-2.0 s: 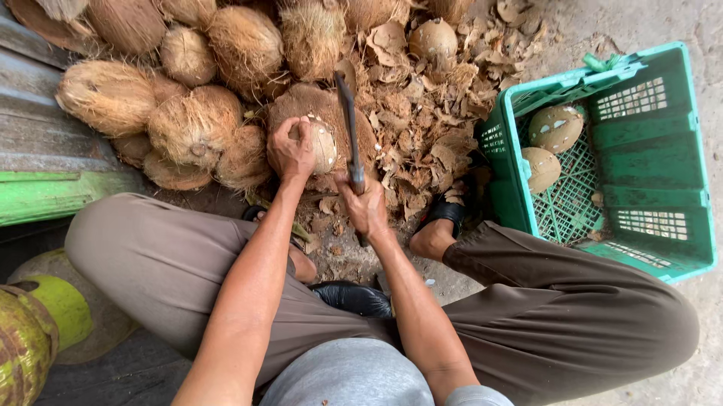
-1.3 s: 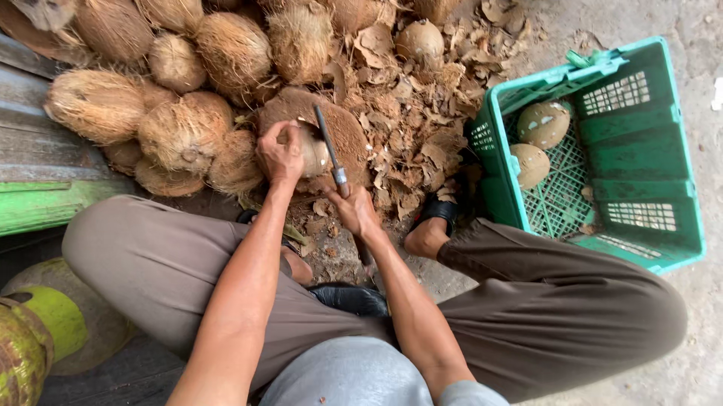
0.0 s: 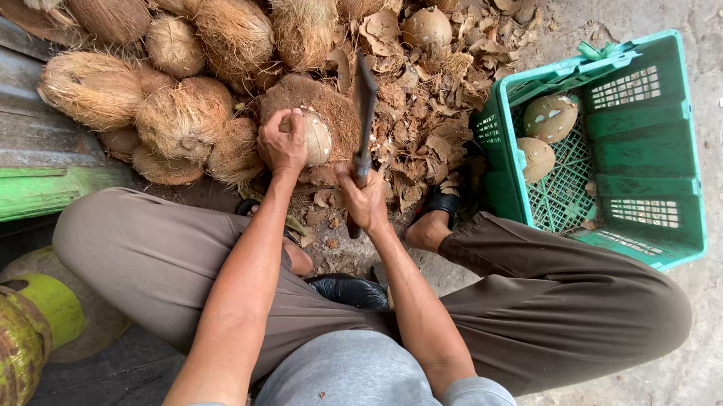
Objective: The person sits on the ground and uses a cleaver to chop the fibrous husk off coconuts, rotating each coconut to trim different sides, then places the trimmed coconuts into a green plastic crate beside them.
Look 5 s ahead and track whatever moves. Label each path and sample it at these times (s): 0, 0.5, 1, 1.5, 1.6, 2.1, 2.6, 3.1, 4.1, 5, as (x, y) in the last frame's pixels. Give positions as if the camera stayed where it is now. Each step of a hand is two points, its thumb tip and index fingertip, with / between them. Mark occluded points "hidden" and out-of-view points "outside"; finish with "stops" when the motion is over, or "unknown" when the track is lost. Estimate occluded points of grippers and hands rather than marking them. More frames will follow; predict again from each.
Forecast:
cleaver with wooden handle: (361, 160) (365, 162) (358, 165) (351, 166) (361, 167) (356, 171) (350, 169) (357, 163) (363, 157) (349, 168)
left hand: (295, 109)/(297, 120) (327, 126)/(304, 99) (309, 105)/(284, 103) (311, 109)/(287, 104) (318, 113)/(294, 100) (313, 110)/(300, 100) (311, 110)/(296, 101) (316, 112)/(301, 100) (332, 141)/(302, 108) (318, 107)/(295, 101)
right hand: (338, 174)/(344, 191) (349, 174)/(359, 182) (344, 174)/(353, 189) (341, 180)/(349, 196) (345, 181)/(353, 195) (342, 177)/(351, 191) (338, 178)/(348, 194) (342, 172)/(347, 185) (346, 168)/(355, 180) (337, 178)/(345, 194)

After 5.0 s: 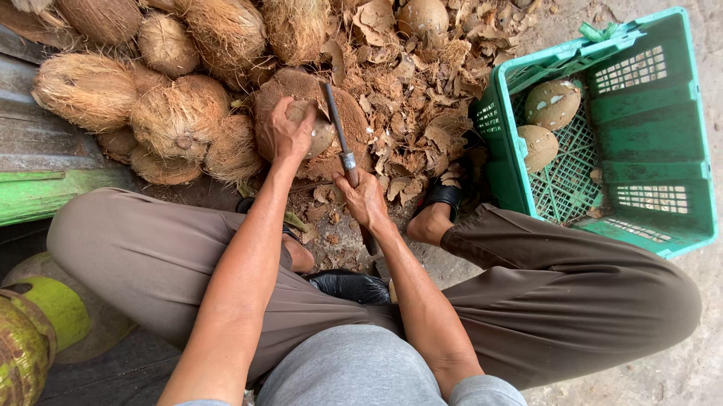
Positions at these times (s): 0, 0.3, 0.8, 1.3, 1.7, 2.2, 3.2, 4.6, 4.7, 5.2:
cleaver with wooden handle: (348, 162) (349, 163) (372, 149) (354, 164) (357, 161) (350, 172) (383, 141) (343, 170) (345, 166) (376, 138)
left hand: (315, 102)/(291, 96) (309, 98)/(286, 101) (309, 104)/(295, 104) (314, 100)/(302, 98) (317, 102)/(303, 103) (315, 96)/(309, 100) (307, 102)/(304, 107) (317, 99)/(309, 106) (314, 99)/(307, 108) (311, 110)/(300, 98)
right hand: (336, 174)/(345, 189) (341, 172)/(344, 187) (355, 161)/(364, 182) (339, 173)/(353, 189) (344, 171)/(351, 187) (333, 182)/(342, 196) (353, 159)/(357, 172) (327, 180)/(332, 196) (330, 180)/(338, 198) (355, 154)/(366, 163)

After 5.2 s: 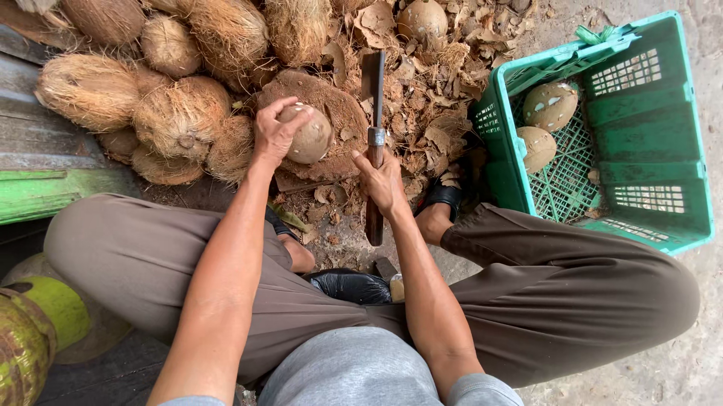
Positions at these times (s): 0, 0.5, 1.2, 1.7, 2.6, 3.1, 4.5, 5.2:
cleaver with wooden handle: (376, 139) (354, 161) (355, 167) (366, 158) (365, 154) (352, 162) (369, 158) (359, 152)
left hand: (312, 111)/(300, 100) (311, 92)/(309, 110) (314, 101)/(311, 111) (312, 94)/(308, 108) (308, 97)/(308, 111) (302, 105)/(296, 114) (317, 106)/(312, 112) (309, 104)/(308, 112)
right hand: (356, 154)/(367, 164) (343, 174)/(353, 188) (345, 173)/(349, 188) (358, 176)/(362, 185) (349, 166)/(360, 182) (339, 172)/(352, 186) (348, 172)/(362, 184) (342, 169)/(352, 181)

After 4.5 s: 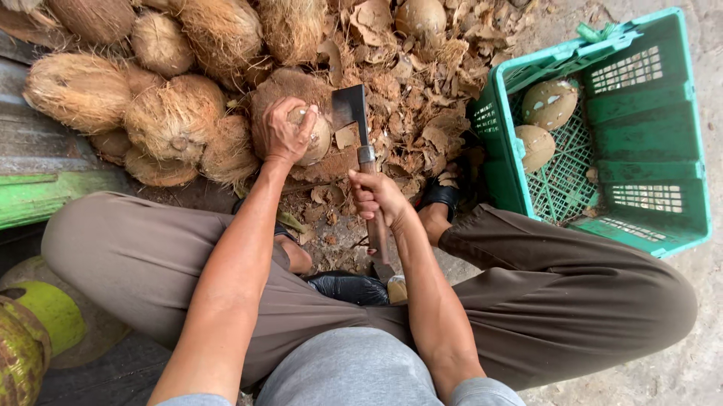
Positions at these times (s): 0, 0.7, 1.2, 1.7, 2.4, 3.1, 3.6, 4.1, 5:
cleaver with wooden handle: (367, 158) (356, 152) (356, 154) (350, 159) (363, 152) (352, 161) (356, 159) (351, 147) (346, 164)
smooth tan coconut with white spots: (304, 134) (303, 135) (304, 136) (299, 132) (282, 123) (308, 131) (307, 132) (292, 137) (301, 134)
left hand: (314, 105)/(308, 110) (305, 103)/(304, 110) (306, 103)/(306, 112) (302, 104)/(288, 108) (276, 117)/(264, 100) (308, 89)/(306, 97) (309, 91)/(309, 101) (285, 102)/(282, 110) (305, 95)/(292, 103)
right hand: (345, 172)/(360, 184) (340, 169)/(349, 181) (337, 170)/(343, 186) (334, 175)/(340, 187) (352, 170)/(363, 178) (342, 173)/(347, 178) (343, 168)/(352, 178) (338, 162)/(353, 178) (344, 173)/(347, 183)

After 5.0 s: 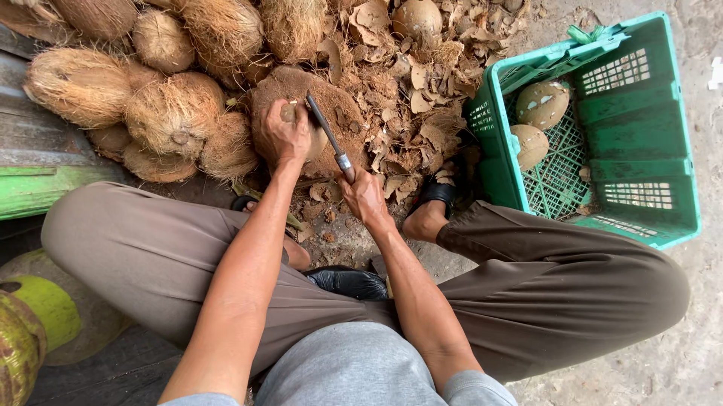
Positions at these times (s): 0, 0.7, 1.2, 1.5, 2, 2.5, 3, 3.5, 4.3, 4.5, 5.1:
cleaver with wooden handle: (343, 162) (353, 153) (347, 159) (354, 151) (329, 165) (347, 157) (333, 163) (343, 154) (353, 147) (357, 145) (328, 149)
smooth tan coconut with white spots: (299, 132) (309, 128) (308, 127) (307, 126) (272, 139) (291, 125) (294, 125) (287, 127) (299, 126) (288, 125) (273, 136)
left hand: (303, 93)/(291, 102) (302, 94)/(306, 96) (301, 92)/(305, 97) (319, 98)/(294, 94) (267, 105)/(264, 119) (275, 89)/(281, 99) (278, 95)/(281, 107) (277, 95)/(275, 106) (296, 95)/(289, 101) (290, 97)/(269, 100) (268, 110)/(260, 118)
right hand: (341, 171)/(345, 181) (339, 163)/(350, 180) (342, 166)/(347, 176) (345, 165)/(353, 178) (320, 182)/(336, 192) (338, 173)/(342, 187) (333, 169)/(338, 181) (335, 166)/(346, 182) (344, 160)/(357, 175) (344, 156)/(359, 174) (328, 167)/(342, 138)

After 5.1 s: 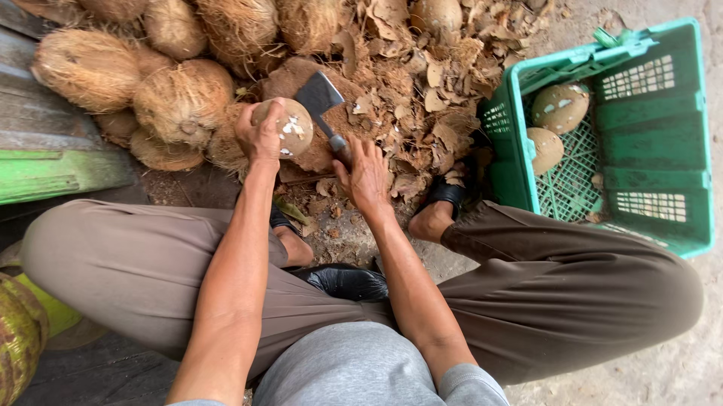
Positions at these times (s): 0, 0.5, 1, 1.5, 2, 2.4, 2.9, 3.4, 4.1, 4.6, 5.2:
cleaver with wooden handle: (338, 144) (339, 146) (339, 146) (339, 146) (339, 146) (346, 147) (339, 144) (380, 138) (380, 147) (362, 163) (381, 153)
smooth tan coconut with white spots: (282, 129) (438, 93) (564, 107) (528, 113) stops
hairy brown coconut: (183, 103) (183, 103) (185, 102) (186, 108) (191, 110) (199, 108) (195, 105) (273, 93) (277, 103) (301, 122) (307, 129)
left hand: (279, 102)/(270, 109) (409, 115)/(394, 77) (219, 99)/(193, 83) (202, 101)/(138, 81) (194, 85)/(131, 103) (199, 88)/(151, 114) (194, 82)/(135, 99) (299, 115)/(274, 52) (281, 67)/(255, 54) (301, 86)/(283, 71) (298, 102)/(287, 89)
right hand: (336, 162)/(352, 134) (431, 103)/(452, 69) (554, 84)/(601, 92) (558, 91)/(572, 80) (361, 138)/(374, 136) (351, 173)/(369, 147) (341, 156)/(357, 140) (371, 148)/(376, 138) (369, 151)/(369, 157) (349, 153)/(355, 166) (363, 160)/(369, 179)

